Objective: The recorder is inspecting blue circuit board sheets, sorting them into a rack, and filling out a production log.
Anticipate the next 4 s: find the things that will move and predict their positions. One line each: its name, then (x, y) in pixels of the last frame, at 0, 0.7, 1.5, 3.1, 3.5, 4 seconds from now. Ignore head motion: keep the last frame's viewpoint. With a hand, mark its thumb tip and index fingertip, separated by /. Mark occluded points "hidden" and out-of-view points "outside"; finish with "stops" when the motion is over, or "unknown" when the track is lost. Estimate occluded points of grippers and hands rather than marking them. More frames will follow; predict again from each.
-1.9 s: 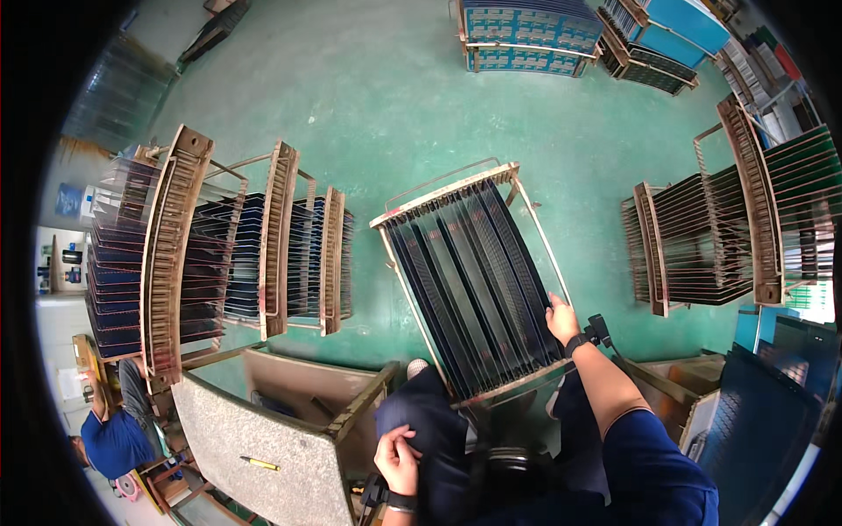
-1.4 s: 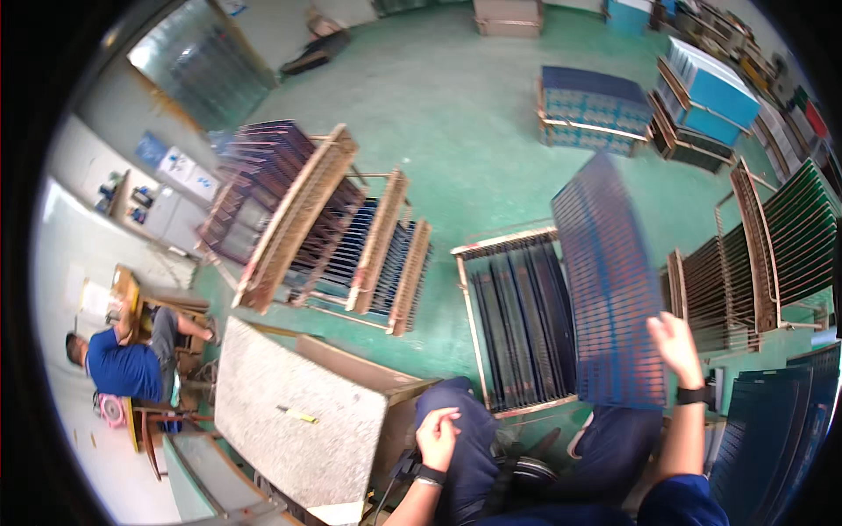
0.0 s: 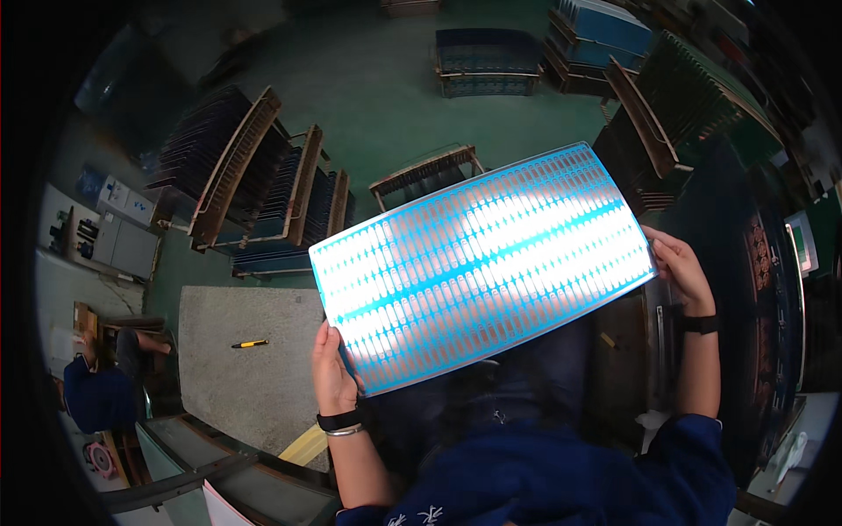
blue circuit board sheet: (482, 263) (503, 254) (468, 266) (474, 284) (487, 282) (504, 286)
left hand: (331, 331)/(335, 317) (350, 303)/(355, 288) (326, 313)/(331, 294) (298, 338)/(295, 333) (333, 343)/(328, 325) (329, 338)/(331, 319)
right hand: (653, 240)/(641, 228) (661, 234)/(651, 227) (627, 237)/(618, 230) (651, 221)/(648, 211) (644, 224)/(611, 216) (654, 245)/(641, 228)

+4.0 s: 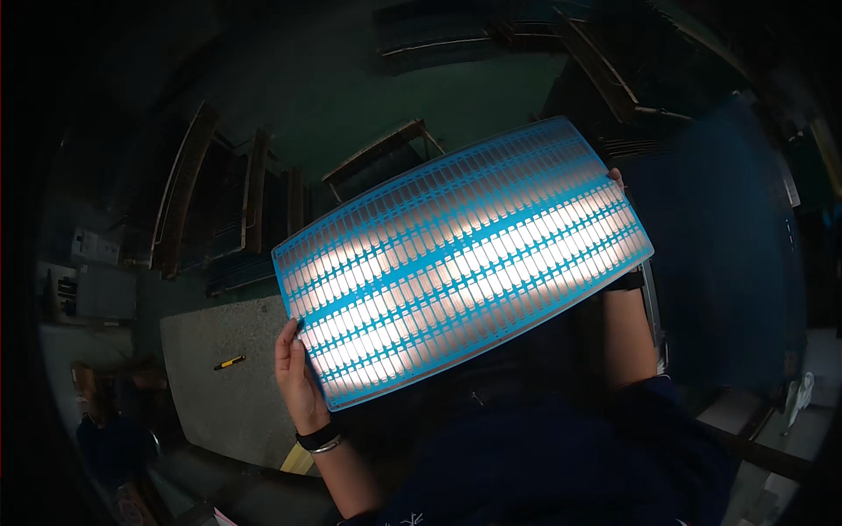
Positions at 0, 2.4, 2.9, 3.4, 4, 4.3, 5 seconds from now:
blue circuit board sheet: (463, 256) (474, 95) (454, 147) (455, 150) (450, 171) hidden hidden
blue circuit board sheet: hidden hidden hidden hidden hidden (443, 189) (461, 151)
left hand: (295, 341)/(295, 321) (361, 297)/(365, 287) (339, 287)/(342, 280) (341, 288)/(344, 280) (342, 288)/(346, 282) (343, 292)/(346, 285) (351, 263)/(359, 254)
right hand: (627, 192)/(610, 175) (520, 150)/(527, 141) (487, 169)/(486, 159) (482, 166)/(481, 156) (474, 186)/(474, 177) (472, 211)/(467, 197) (541, 136)/(531, 130)

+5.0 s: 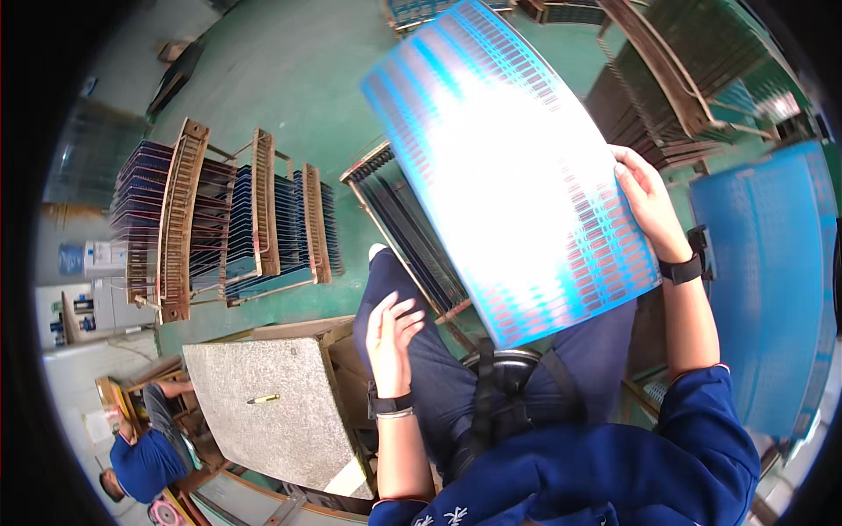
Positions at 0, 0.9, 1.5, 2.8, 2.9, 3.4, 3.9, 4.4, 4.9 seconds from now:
blue circuit board sheet: (513, 178) (474, 257) (490, 281) (527, 305) (529, 305) (498, 313) (498, 245) (544, 110) (496, 149)
left hand: (386, 310)/(393, 294) (326, 388)/(350, 336) (322, 380)/(329, 362) (334, 381)/(331, 356) (334, 382)/(331, 356) (344, 395)/(342, 366) (380, 373)/(378, 352) (424, 404)/(429, 393) (445, 510)/(445, 507)
right hand: (613, 169)/(599, 155) (577, 272)/(554, 246) (715, 260)/(696, 232) (694, 235)/(668, 205) (695, 236)/(669, 205) (688, 244)/(662, 218) (632, 289)/(590, 268) (599, 189)/(592, 168) (543, 189)/(542, 174)

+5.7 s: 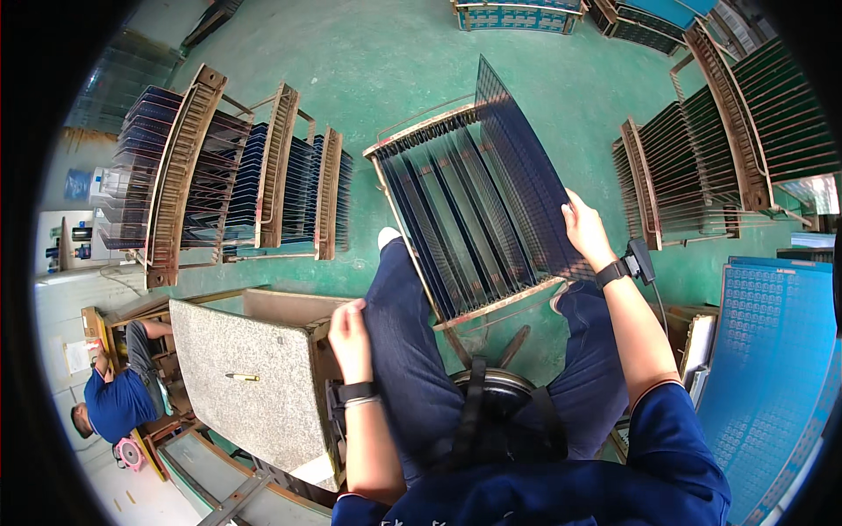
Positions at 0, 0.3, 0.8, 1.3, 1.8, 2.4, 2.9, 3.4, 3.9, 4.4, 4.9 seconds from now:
blue circuit board sheet: (524, 171) (520, 182) (512, 190) hidden hidden hidden hidden hidden hidden hidden hidden
blue circuit board sheet: hidden hidden hidden (497, 202) (556, 206) (554, 307) (544, 305) (517, 355) (535, 394) (560, 382) (532, 378)
left hand: (355, 307)/(362, 304) (377, 301)/(379, 298) (368, 301)/(372, 298) (370, 304)/(374, 301) (386, 296)/(400, 285) (354, 378)/(390, 331) (360, 387)/(364, 362) (291, 396)/(294, 378) (319, 409)/(322, 375) (321, 387)/(331, 358) (305, 389)/(314, 362)
right hand: (566, 206)/(566, 188) (549, 210)/(550, 196) (517, 236)/(522, 225) (522, 234)/(524, 225) (640, 230)/(625, 219) (647, 321)/(625, 291) (725, 331)/(723, 306) (717, 360)/(716, 336) (726, 339)/(709, 309) (722, 349)/(716, 311) (711, 350)/(697, 319)

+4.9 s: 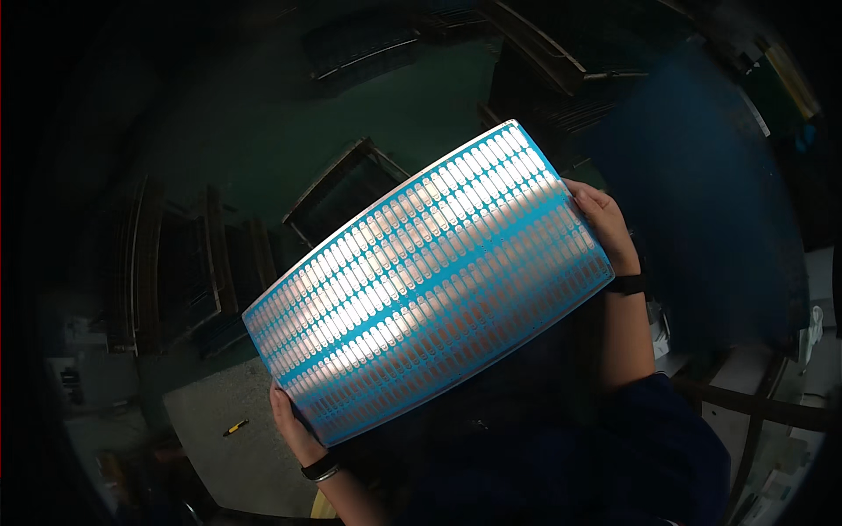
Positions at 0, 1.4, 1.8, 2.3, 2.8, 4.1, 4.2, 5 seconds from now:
blue circuit board sheet: (429, 287) (419, 280) (402, 140) (393, 176) (401, 175) hidden hidden hidden
blue circuit board sheet: hidden hidden hidden hidden hidden (383, 202) (390, 176) (384, 262)
left hand: (274, 390)/(279, 370) (306, 364)/(318, 350) (386, 322)/(392, 311) (320, 334)/(323, 325) (321, 335)/(323, 326) (322, 338)/(324, 331) (317, 340)/(320, 332) (303, 379)/(303, 358)
right hand: (580, 189)/(558, 181) (573, 198)/(536, 187) (457, 215)/(455, 207) (448, 207)/(446, 196) (454, 200)/(452, 189) (428, 222)/(432, 219) (444, 184)/(444, 185) (562, 153)/(546, 143)

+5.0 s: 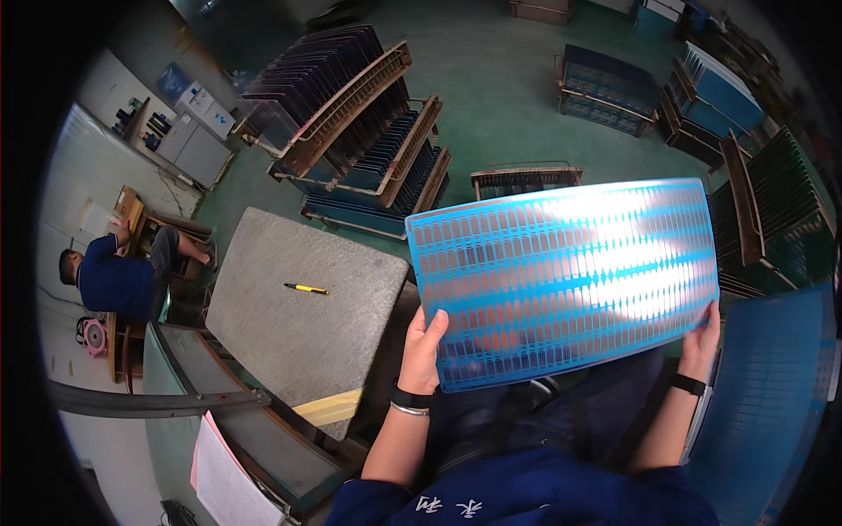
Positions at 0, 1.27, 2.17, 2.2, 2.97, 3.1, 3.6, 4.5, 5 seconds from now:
blue circuit board sheet: (568, 279) (472, 311) (542, 163) (557, 155) (613, 161) (617, 158) (667, 194) (644, 174) (587, 221)
white production log papers: (234, 484) (234, 484) (234, 484) (234, 484) (249, 525) outside (418, 446) (380, 321) (410, 275)
left hand: (446, 311)/(452, 294) (348, 377)/(350, 349) (247, 505)/(237, 498) (235, 514)/(230, 508) outside unknown
right hand: (713, 300)/(708, 286) (691, 224)/(673, 196) (615, 215)/(601, 195) (633, 202)/(612, 186) (664, 195)/(650, 188) (657, 194)/(646, 190) (683, 224)/(690, 223) (650, 239)/(651, 242) (606, 261)/(610, 250)

